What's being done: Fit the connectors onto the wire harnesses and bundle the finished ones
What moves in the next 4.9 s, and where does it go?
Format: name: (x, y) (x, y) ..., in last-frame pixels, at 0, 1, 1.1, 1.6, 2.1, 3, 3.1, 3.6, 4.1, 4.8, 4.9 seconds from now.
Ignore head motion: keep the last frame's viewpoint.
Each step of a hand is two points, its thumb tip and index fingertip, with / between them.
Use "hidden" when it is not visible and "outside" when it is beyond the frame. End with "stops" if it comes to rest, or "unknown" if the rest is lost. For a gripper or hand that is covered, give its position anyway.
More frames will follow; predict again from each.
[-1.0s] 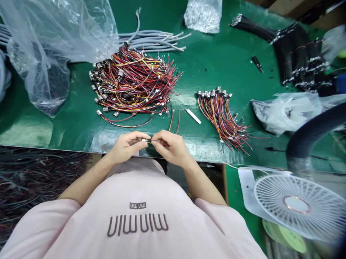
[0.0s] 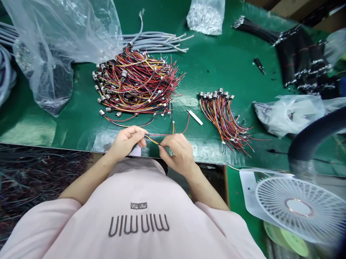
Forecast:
red, yellow and black wire harness: (163, 145) (160, 137) (162, 141) (162, 143) (165, 143) (174, 133) (175, 133) (174, 141) (280, 101) hidden hidden
left hand: (146, 132)/(147, 134) (150, 139)/(150, 138) (149, 138)/(150, 137) (148, 140)/(149, 139) (149, 142)/(148, 137) (142, 130)/(142, 132) (141, 129)/(141, 133) (146, 136)/(144, 134) (144, 138)/(146, 129) (150, 150)/(153, 149) (145, 151)/(148, 152)
right hand: (161, 145)/(160, 148) (153, 141)/(153, 146) (155, 141)/(154, 144) (152, 142)/(150, 145) (157, 143)/(154, 145) (176, 140)/(170, 132) (179, 139)/(174, 133) (169, 144)/(158, 142) (279, 107)/(267, 113) (169, 122)/(165, 121) (141, 129)/(140, 126)

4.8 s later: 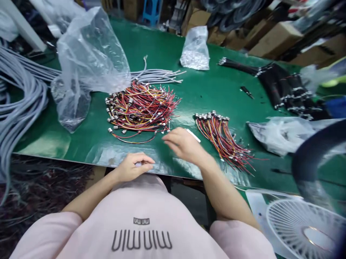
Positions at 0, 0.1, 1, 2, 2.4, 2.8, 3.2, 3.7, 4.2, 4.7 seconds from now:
red, yellow and black wire harness: (133, 142) (133, 144) (121, 134) (157, 158) (149, 160) (144, 158) (146, 154) (153, 156) (167, 162) (161, 168)
right hand: (169, 140)/(165, 139) (144, 145)/(143, 143) (150, 136)/(142, 136) (169, 167)/(165, 157) (166, 171)/(160, 162) (163, 168)/(161, 164) (165, 167)/(166, 164) (172, 170)/(171, 165) (165, 168)/(163, 151) (163, 172)/(157, 170)

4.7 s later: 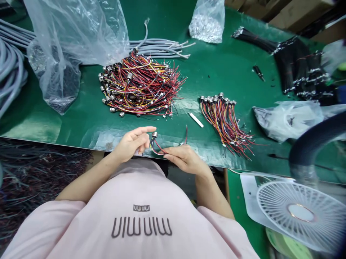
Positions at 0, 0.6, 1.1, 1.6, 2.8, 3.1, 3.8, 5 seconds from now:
red, yellow and black wire harness: (163, 153) (163, 156) (165, 144) (165, 143) (166, 143) (166, 145) (167, 144) (164, 147)
left hand: (150, 135)/(154, 130) (150, 136)/(157, 135) (148, 134)/(148, 137) (149, 137)/(149, 139) (149, 137)/(150, 136) (151, 136)/(148, 139) (151, 136)/(149, 134) (152, 139)/(148, 138)
right hand: (164, 157)/(158, 155) (166, 160)/(160, 161) (154, 152)/(156, 151) (158, 144)/(157, 148) (160, 142)/(159, 146) (165, 143)/(159, 147) (158, 143)/(156, 147) (162, 144)/(156, 149)

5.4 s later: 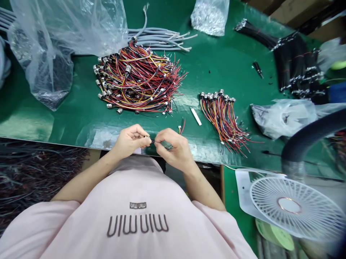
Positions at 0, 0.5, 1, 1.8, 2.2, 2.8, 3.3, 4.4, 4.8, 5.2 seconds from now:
red, yellow and black wire harness: (166, 145) (165, 142) (161, 149) (163, 150) (164, 149) (163, 150) (166, 148) (164, 148) (163, 149) (176, 144)
left hand: (155, 141)/(147, 138) (150, 133)/(147, 134) (149, 133)/(146, 136) (150, 133)/(146, 136) (149, 131)/(146, 134) (149, 131)/(147, 133) (148, 129)/(146, 131) (146, 131)/(145, 133) (146, 129)/(145, 131) (145, 126)/(145, 126)
right hand: (158, 142)/(156, 147) (164, 140)/(160, 143) (161, 140)/(159, 142) (160, 140)/(156, 143) (160, 142)/(157, 143) (155, 138)/(154, 142) (160, 144)/(158, 145) (153, 139)/(153, 143) (148, 139)/(150, 135) (186, 148)/(175, 155)

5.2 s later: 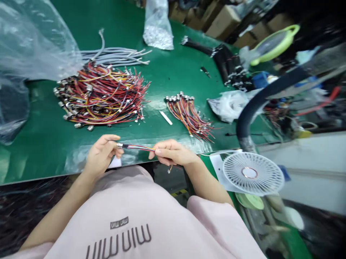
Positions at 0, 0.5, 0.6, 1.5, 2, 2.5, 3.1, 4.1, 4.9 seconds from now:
red, yellow and black wire harness: (149, 149) (222, 91) (200, 114) hidden hidden hidden hidden hidden hidden
red, yellow and black wire harness: hidden hidden hidden hidden hidden hidden (119, 133) (133, 153) (122, 154)
red, yellow and black wire harness: hidden hidden hidden hidden hidden hidden (118, 138) (110, 136) (110, 136)
left hand: (116, 139)/(118, 138) (120, 141)/(122, 138) (120, 141)/(122, 138) (123, 143)/(124, 141) unknown
right hand: (156, 151)/(150, 159) (216, 93)/(215, 94) (198, 104)/(197, 105) (178, 113)/(189, 101) (169, 112)/(172, 104) (100, 117)/(104, 117) (128, 138)/(125, 136) (143, 149)/(139, 151) (144, 146)/(141, 148)

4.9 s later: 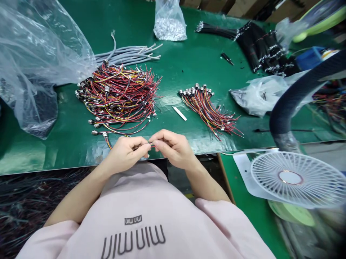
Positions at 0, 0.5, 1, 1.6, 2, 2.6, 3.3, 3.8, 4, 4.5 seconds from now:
red, yellow and black wire harness: (132, 149) (153, 141) (166, 153) (165, 149) (163, 149) (160, 147) stops
left hand: (150, 145)/(146, 156) (125, 146)/(123, 153) (147, 154)/(152, 153) (142, 149)/(145, 143) (143, 150)/(148, 143) (138, 142)/(142, 140) (141, 145)/(143, 143) (138, 143)/(141, 141) (135, 139)/(139, 138) (136, 139)/(138, 141)
right hand: (154, 141)/(151, 143) (194, 129)/(191, 129) (156, 158)/(150, 153) (152, 149)/(149, 150) (149, 148)/(147, 150) (160, 149)/(156, 147) (150, 146)/(147, 150) (144, 148)/(140, 144) (153, 147)/(149, 144) (149, 150)/(147, 149)

